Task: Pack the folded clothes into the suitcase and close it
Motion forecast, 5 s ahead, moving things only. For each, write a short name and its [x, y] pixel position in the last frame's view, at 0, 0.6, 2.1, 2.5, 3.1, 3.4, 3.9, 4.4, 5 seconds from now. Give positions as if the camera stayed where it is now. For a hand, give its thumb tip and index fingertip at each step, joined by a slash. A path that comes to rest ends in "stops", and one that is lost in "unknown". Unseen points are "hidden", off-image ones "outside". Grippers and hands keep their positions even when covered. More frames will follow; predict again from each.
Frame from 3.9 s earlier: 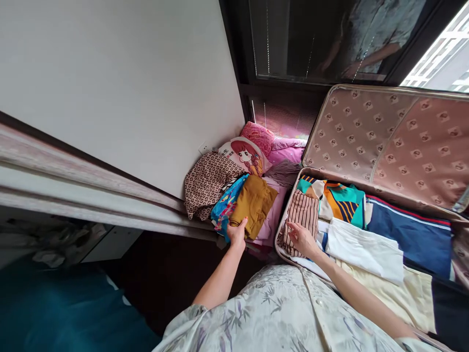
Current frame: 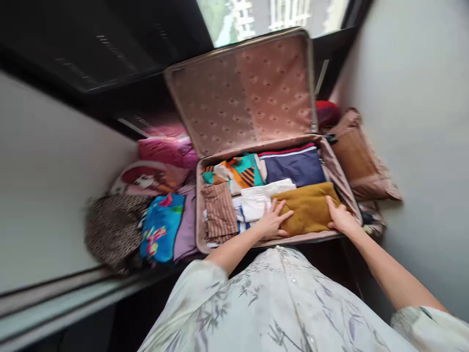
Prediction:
blue floral garment: [162, 227] [162, 227] [130, 243] [175, 238] [236, 226] [248, 226] stops
left hand: [287, 235]/[294, 213] [206, 223]/[206, 215] [117, 241]/[131, 230] [140, 256]/[167, 233] [223, 224]/[229, 216] [232, 221]/[240, 214] [228, 245]/[236, 223] [187, 226]/[186, 216] [147, 248]/[149, 233]
right hand: [331, 224]/[330, 199] [319, 217]/[319, 200] [214, 238]/[216, 224] unknown

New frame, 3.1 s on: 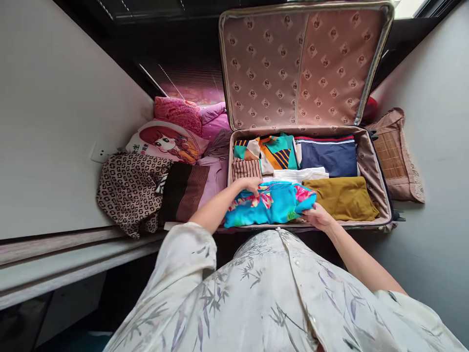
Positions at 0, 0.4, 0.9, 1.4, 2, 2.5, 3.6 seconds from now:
blue floral garment: [270, 203] [278, 205] [280, 204] [275, 206] stops
brown color-block knit garment: [184, 192] [184, 192] [184, 192] [184, 192] [164, 188] [179, 204] [281, 164]
left hand: [257, 200]/[261, 194] [263, 198]/[269, 193] [253, 221]/[264, 202] [218, 197]/[217, 187] [172, 213]/[173, 198] [183, 238]/[188, 218] [262, 186]/[265, 178]
right hand: [301, 209]/[297, 201] [301, 210]/[301, 200] [298, 214]/[293, 197] [295, 208]/[294, 194] [210, 206]/[216, 195] [190, 176]/[193, 178] [296, 177]/[303, 176]

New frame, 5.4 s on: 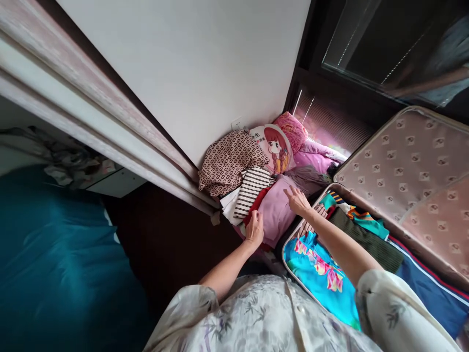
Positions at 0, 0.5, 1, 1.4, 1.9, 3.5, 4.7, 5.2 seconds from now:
light pink garment: [276, 208] [280, 210] [278, 212] [321, 221] [451, 343] [435, 292] [430, 281] [430, 281]
red garment: [256, 205] [256, 205] [256, 205] [256, 205] [256, 205] [256, 205] [276, 214] [276, 215]
right hand: [292, 200]/[284, 189] [282, 186]/[279, 188] [303, 192]/[295, 189] [370, 231]/[358, 220] outside [415, 299]/[424, 294] [284, 202]/[283, 197] [284, 198]/[284, 192]

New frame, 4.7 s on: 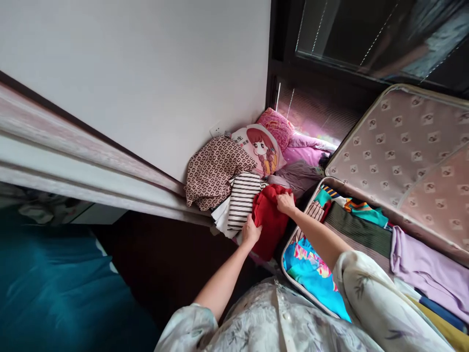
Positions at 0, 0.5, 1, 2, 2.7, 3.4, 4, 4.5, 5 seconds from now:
red garment: [271, 219] [270, 221] [270, 231] [427, 290] [421, 286] [436, 299] stops
black-and-white striped shirt: [244, 198] [244, 198] [244, 198] [244, 198] [244, 198] [249, 200] [248, 200] [289, 237] [341, 240]
right hand: [279, 204]/[277, 199] [278, 201]/[278, 193] [284, 239]/[281, 225] [464, 315]/outside [444, 291]/[449, 282] [359, 278]/[370, 264] [272, 230]/[273, 219] [317, 233]/[301, 229] unknown

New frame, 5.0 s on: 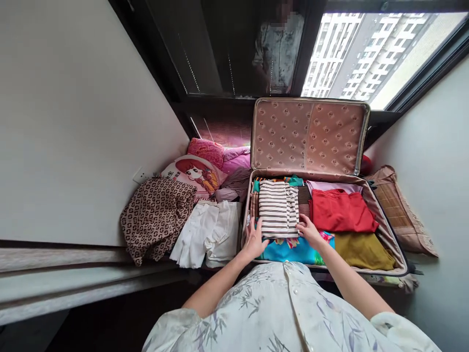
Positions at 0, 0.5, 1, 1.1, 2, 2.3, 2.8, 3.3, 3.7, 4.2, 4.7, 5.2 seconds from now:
black-and-white striped shirt: [278, 208] [278, 204] [278, 197] [285, 197] [286, 222] [288, 220] [281, 222] stops
white folded garment: [194, 233] [194, 233] [194, 233] [194, 233] [194, 233] [194, 233] [194, 233] [202, 230] [201, 230] [201, 229] [203, 234] [276, 207]
left hand: [270, 239]/[264, 216] [275, 234]/[280, 217] [255, 198]/[256, 193] [254, 208]/[255, 202] [262, 237]/[251, 216] [274, 221]/[264, 203] [213, 225]/[205, 219] [189, 244]/[187, 242] [191, 244]/[189, 240] [191, 244]/[192, 242] [191, 224]/[202, 215] [258, 197]/[261, 193]

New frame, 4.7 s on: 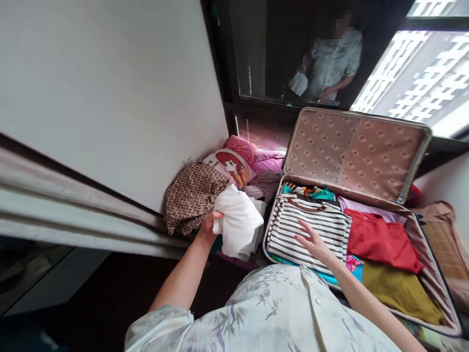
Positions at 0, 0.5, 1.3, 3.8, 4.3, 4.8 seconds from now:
white folded garment: [237, 220] [307, 214] [314, 201] stops
dark teal garment: [218, 242] [218, 242] [218, 242] hidden [302, 251] [324, 245]
left hand: [228, 208]/[236, 203] [293, 200]/[294, 197] [300, 210]/[296, 198] unknown
right hand: [299, 234]/[296, 222] [329, 220]/[327, 216] [317, 220]/[320, 209] [290, 229]/[284, 231] unknown

